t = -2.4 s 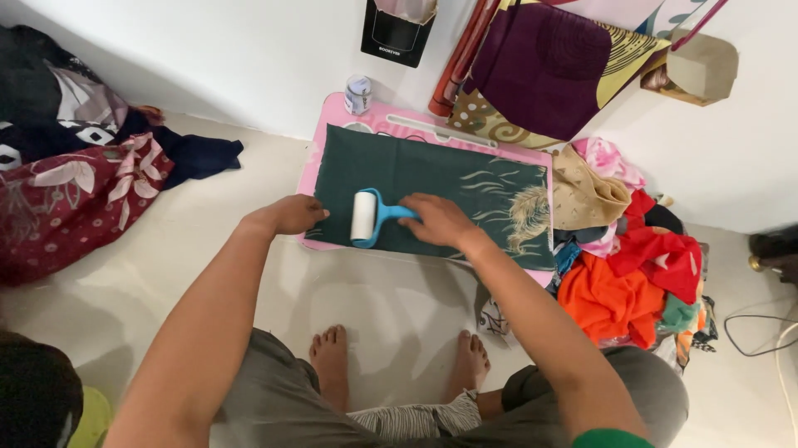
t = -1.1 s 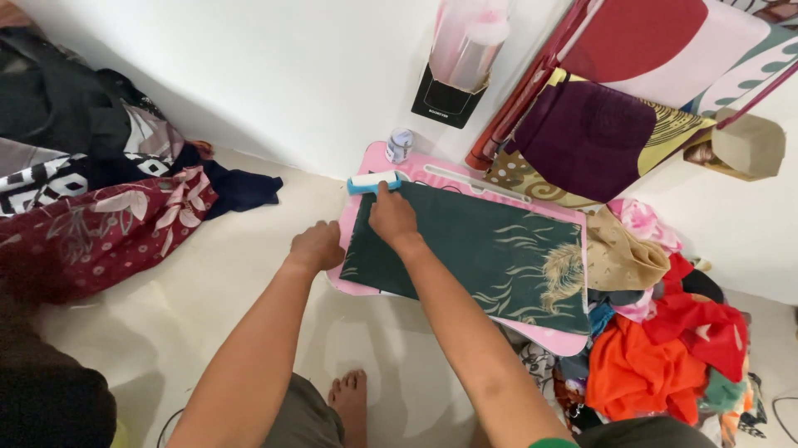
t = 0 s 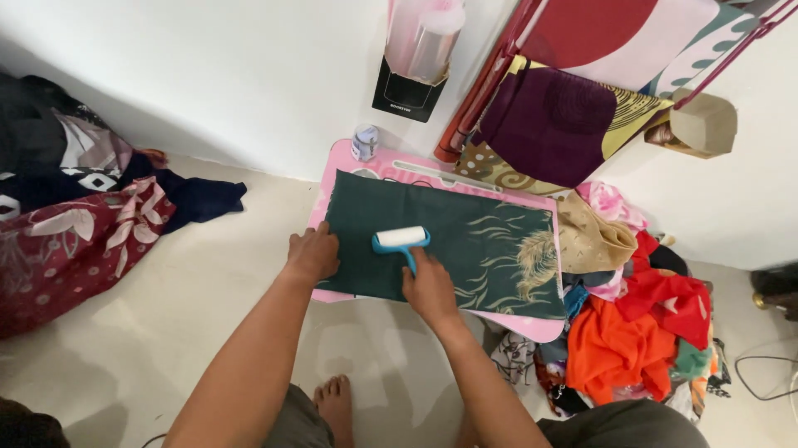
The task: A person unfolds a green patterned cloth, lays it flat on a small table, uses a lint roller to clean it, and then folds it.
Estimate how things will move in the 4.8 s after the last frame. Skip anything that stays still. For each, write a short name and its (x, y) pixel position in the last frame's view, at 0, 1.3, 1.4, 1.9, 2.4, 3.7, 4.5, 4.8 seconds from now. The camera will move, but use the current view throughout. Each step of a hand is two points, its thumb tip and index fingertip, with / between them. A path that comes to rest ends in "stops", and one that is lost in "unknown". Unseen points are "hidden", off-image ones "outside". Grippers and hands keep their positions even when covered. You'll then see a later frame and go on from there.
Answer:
blue lint roller with white roll: (403, 243) (481, 263) (481, 240) (501, 260) (501, 218) (548, 239) (571, 269) (533, 259)
left hand: (334, 260)/(329, 247) (332, 266)/(321, 253) (330, 266)/(321, 253) (331, 264)/(318, 247) (328, 262)/(317, 244) (323, 260)/(316, 241) (320, 271)/(321, 238) (321, 283)/(324, 240)
right hand: (407, 271)/(408, 251) (492, 284)/(495, 267) (484, 265)/(487, 250) (510, 277)/(516, 265) (510, 241)/(515, 229) (584, 243)/(575, 230) (611, 280)/(602, 264) (576, 273)/(567, 257)

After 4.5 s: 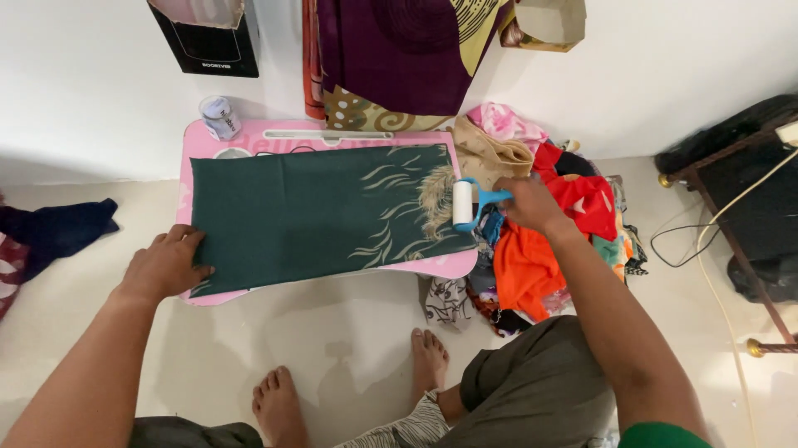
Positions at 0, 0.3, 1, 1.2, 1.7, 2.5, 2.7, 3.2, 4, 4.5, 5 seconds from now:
blue lint roller with white roll: (470, 203) (423, 202) (464, 221) (440, 228) (293, 235) (245, 233) (208, 207) (218, 192) (213, 259) (262, 223) (265, 165)
left hand: (204, 272)/(198, 236) (210, 284)/(202, 238) (215, 291)/(201, 241) (216, 281)/(201, 242) (209, 266)/(201, 240) (200, 249)/(186, 229) (207, 251)/(189, 229) (206, 263)/(204, 236) (174, 252)/(171, 240) (209, 258)/(210, 238) (211, 253)/(209, 229)
right hand: (508, 204)/(496, 191) (467, 206)/(454, 192) (504, 221)/(490, 211) (478, 229)/(468, 216) (334, 239)/(324, 224) (280, 253)/(271, 232) (239, 231)/(233, 211) (234, 223)/(233, 204) (206, 302)/(221, 275) (263, 257)/(272, 234) (285, 190)/(282, 171)

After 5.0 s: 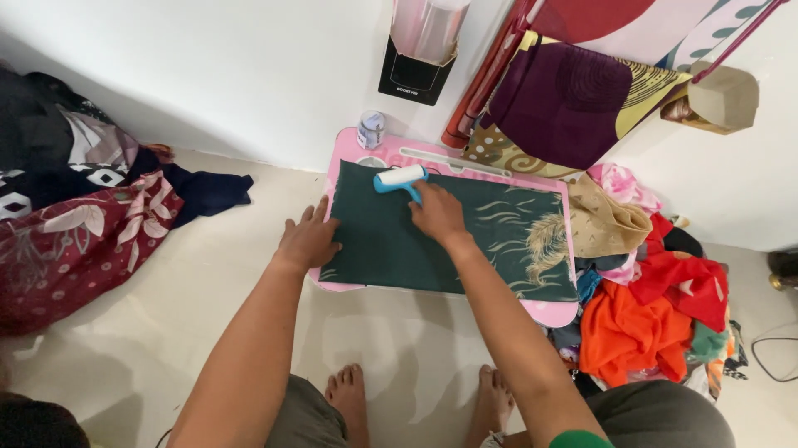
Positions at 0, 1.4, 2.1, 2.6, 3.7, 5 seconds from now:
blue lint roller with white roll: (401, 180) (454, 233) (467, 251) (546, 277) (537, 206) (410, 197)
left hand: (337, 247)/(338, 226) (334, 246)/(329, 224) (325, 260)/(327, 228) (317, 266)/(326, 226) (312, 276)/(318, 223) (315, 268)/(310, 223)
right hand: (413, 206)/(413, 189) (495, 236)/(478, 227) (506, 255)/(490, 246) (585, 285)/(566, 273) (564, 226)/(559, 205) (447, 203)/(432, 189)

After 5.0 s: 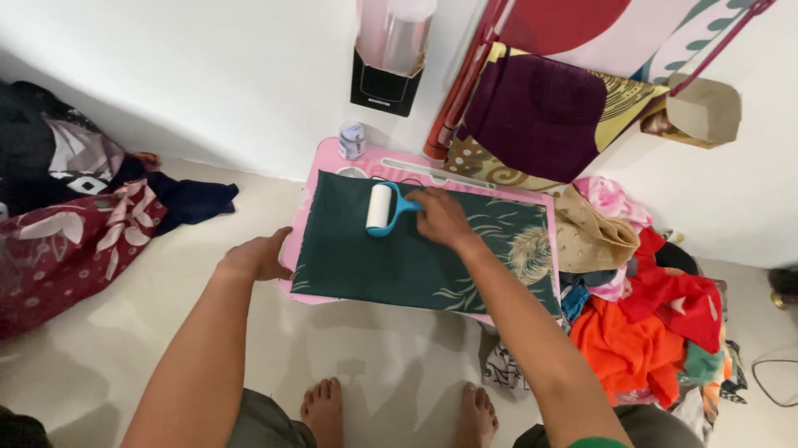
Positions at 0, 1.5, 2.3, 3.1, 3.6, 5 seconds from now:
blue lint roller with white roll: (387, 208) (323, 251) (429, 267) (383, 190) (414, 283) (480, 289)
left hand: (288, 277)/(286, 232) (273, 236)/(260, 220) (304, 258)/(308, 246) (309, 271)/(315, 247) (309, 272)/(316, 245) (299, 279)/(312, 244)
right hand: (424, 214)/(409, 200) (317, 287)/(327, 268) (468, 276)/(447, 262) (387, 217)/(391, 200) (455, 297)/(436, 280) (495, 321)/(488, 300)

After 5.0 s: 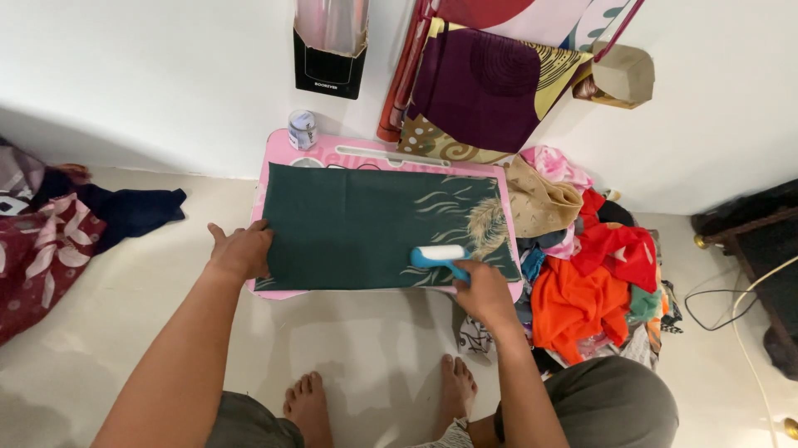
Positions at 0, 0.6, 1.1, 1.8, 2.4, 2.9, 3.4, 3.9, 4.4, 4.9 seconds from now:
blue lint roller with white roll: (441, 256) (438, 248) (421, 230) (475, 216) (300, 205) (503, 208) (343, 181) (333, 222) (285, 163) (287, 208)
left hand: (260, 273)/(270, 236) (261, 270)/(270, 233) (270, 263)/(270, 233) (268, 253)/(265, 233) (267, 250)/(261, 238) (267, 249)/(260, 241) (263, 247)/(260, 239) (267, 245)/(260, 233) (260, 259)/(249, 232) (259, 256)/(246, 235)
right hand: (458, 284)/(450, 265) (479, 257)/(454, 242) (464, 234)/(440, 226) (509, 212)/(486, 208) (343, 201)/(321, 197) (538, 210)/(513, 202) (381, 184)/(361, 175) (358, 237)/(347, 221) (310, 185)/(301, 168) (327, 213)/(307, 205)

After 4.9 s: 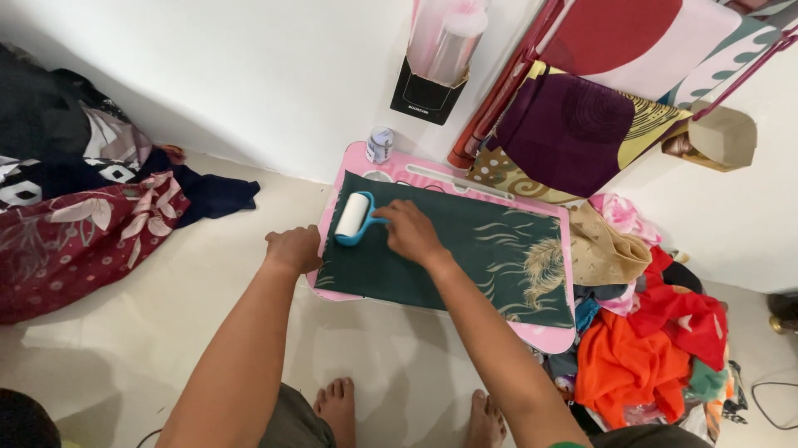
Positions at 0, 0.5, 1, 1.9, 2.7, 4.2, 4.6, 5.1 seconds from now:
blue lint roller with white roll: (358, 218) (464, 236) (485, 249) (538, 280) (337, 257) (345, 185) (404, 234) (404, 221)
left hand: (318, 257)/(309, 235) (321, 257)/(318, 233) (317, 240)/(314, 227) (323, 258)/(329, 240) (314, 242)/(314, 225) (326, 256)/(327, 248) stops
right hand: (393, 228)/(377, 217) (501, 242)/(482, 234) (523, 253)/(504, 244) (574, 290)/(555, 276) (379, 263)/(359, 257) (361, 211)/(356, 197) (400, 258)/(403, 240) (396, 248)/(403, 233)

